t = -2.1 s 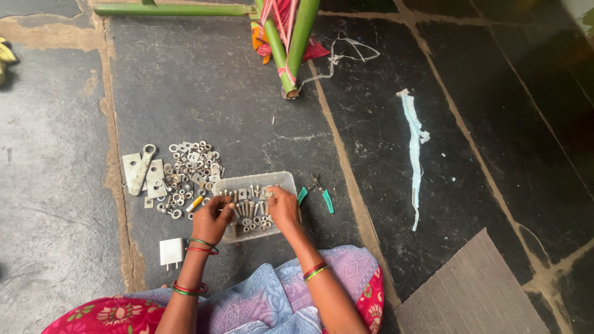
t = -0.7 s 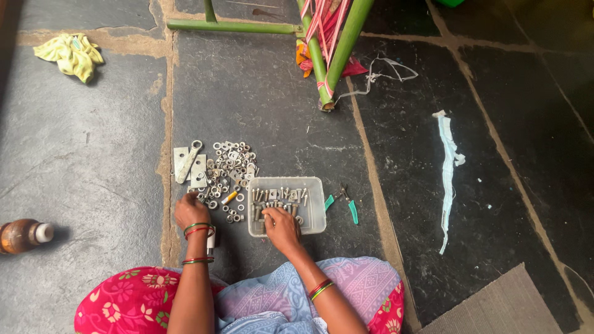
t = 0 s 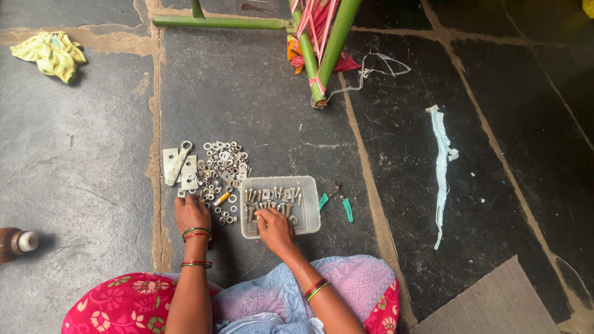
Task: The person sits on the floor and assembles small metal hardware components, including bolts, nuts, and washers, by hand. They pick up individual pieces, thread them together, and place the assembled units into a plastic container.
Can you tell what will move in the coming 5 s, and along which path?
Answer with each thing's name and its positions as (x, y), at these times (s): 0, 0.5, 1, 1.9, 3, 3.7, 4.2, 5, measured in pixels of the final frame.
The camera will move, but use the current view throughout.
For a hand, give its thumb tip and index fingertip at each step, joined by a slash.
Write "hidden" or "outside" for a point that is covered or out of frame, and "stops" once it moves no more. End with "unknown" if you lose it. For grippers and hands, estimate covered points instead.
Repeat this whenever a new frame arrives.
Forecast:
small steel nut: hidden (250, 194) (254, 202) (274, 197) hidden hidden hidden hidden
left hand: (202, 201)/(197, 198) (246, 200)/(243, 197) (253, 203)/(250, 200) (237, 204)/(237, 198) (222, 196)/(221, 190) (210, 213)/(207, 204) (207, 207)/(208, 207) (201, 192)/(198, 191)
right hand: (260, 217)/(257, 213) (264, 210)/(265, 194) (274, 204)/(274, 196) (274, 200)/(275, 194) (269, 210)/(267, 204) (268, 211)/(266, 207) (268, 210)/(263, 205) (212, 228)/(218, 228)

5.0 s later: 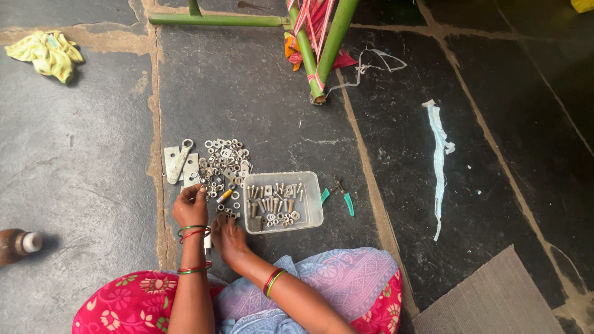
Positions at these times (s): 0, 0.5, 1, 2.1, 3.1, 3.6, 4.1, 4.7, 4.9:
small steel nut: (203, 187) (202, 187) (265, 206) (261, 206) hidden hidden hidden hidden hidden
left hand: (202, 188)/(199, 187) (200, 188)/(197, 187) (264, 206)/(266, 202) (257, 209)/(258, 203) (208, 199)/(211, 197) (212, 208)/(214, 205) (210, 190)/(203, 185) stops
right hand: (214, 224)/(219, 223) (210, 239)/(212, 237) (279, 209)/(277, 207) (267, 211)/(265, 209) (260, 214)/(259, 211) (261, 215)/(259, 211) (230, 216)/(226, 214) (217, 217)/(219, 217) (215, 219)/(217, 218)

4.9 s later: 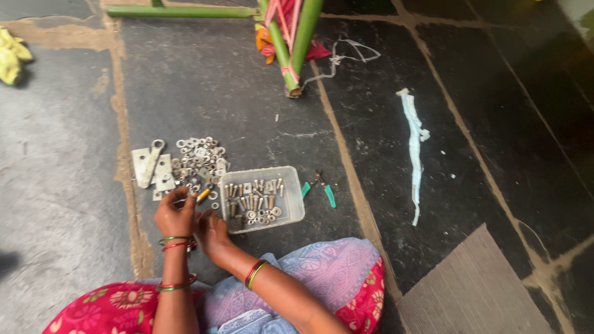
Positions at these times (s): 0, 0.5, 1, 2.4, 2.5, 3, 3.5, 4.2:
small steel nut: (192, 192) (229, 193) (252, 209) hidden hidden hidden hidden hidden
left hand: (193, 194)/(185, 190) (229, 197)/(224, 190) (249, 219)/(252, 215) (244, 214)/(245, 208) (247, 213)/(248, 207) (194, 198)/(195, 197) (199, 209)/(205, 206) (205, 211)/(208, 207)
right hand: (201, 220)/(203, 219) (268, 203)/(266, 196) (266, 217)/(263, 213) (262, 215)/(259, 215) (262, 214)/(260, 214) (262, 204)/(255, 199) (216, 239)/(212, 225) (246, 216)/(240, 215)

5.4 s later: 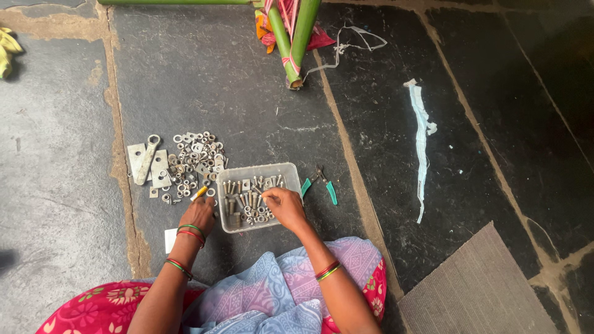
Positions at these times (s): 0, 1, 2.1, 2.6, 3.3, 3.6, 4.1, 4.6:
small steel nut with washer: hidden (250, 212) (249, 210) (250, 210) (254, 212) (235, 201) (239, 209) (238, 208)
left hand: (207, 211)/(208, 205) (243, 215)/(245, 207) (238, 207)/(252, 208) (240, 208)/(252, 210) (247, 214)/(252, 209) (235, 205)/(233, 197) (240, 212)/(237, 207) (240, 211)/(235, 204)
right hand: (265, 199)/(264, 195) (260, 218)/(256, 209) (260, 215)/(257, 208) (260, 215)/(257, 207) (261, 214)/(259, 208) (278, 195)/(276, 189) (261, 210)/(257, 211) (244, 206)/(240, 202)

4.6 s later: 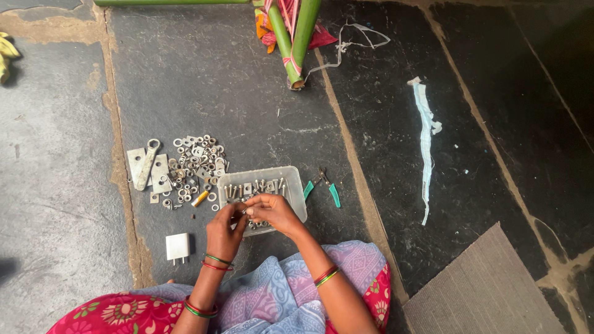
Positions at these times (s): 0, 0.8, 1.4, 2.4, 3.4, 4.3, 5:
small steel nut: hidden hidden hidden hidden (245, 205) (239, 196) (231, 196)
left hand: (246, 215)/(241, 207) (157, 203)/(147, 198) (183, 203)/(171, 193) (187, 200)/(183, 197) (230, 204)/(242, 199) (225, 199)/(232, 194) (228, 200)/(231, 194)
right hand: (250, 209)/(246, 205) (251, 212)/(245, 209) (253, 215)/(248, 211) (253, 215)/(247, 211) (264, 203)/(258, 197) (256, 202)/(255, 198) (245, 208)/(242, 204)

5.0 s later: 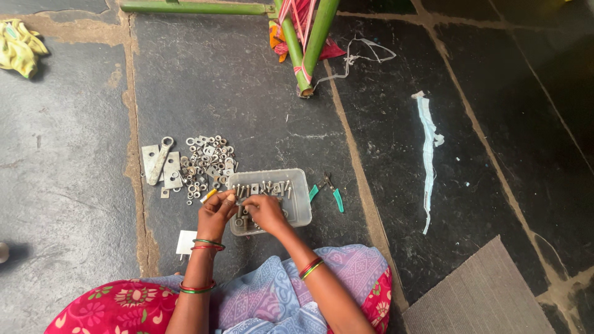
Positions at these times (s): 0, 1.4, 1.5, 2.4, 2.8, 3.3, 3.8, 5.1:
small steel nut: hidden hidden hidden hidden hidden (233, 188) (256, 204) (257, 207)
left hand: (230, 198)/(233, 193) (172, 199)/(170, 195) (184, 199)/(181, 196) (200, 194)/(197, 189) (197, 191)/(195, 191) (230, 190)/(231, 188) (253, 204)/(256, 201) (255, 208)/(253, 207)
right hand: (247, 207)/(244, 203) (255, 211)/(251, 207) (255, 211)/(252, 207) (255, 212)/(252, 208) (256, 213)/(252, 209) (261, 202)/(257, 197) (263, 207)/(259, 198) (267, 205)/(264, 201)

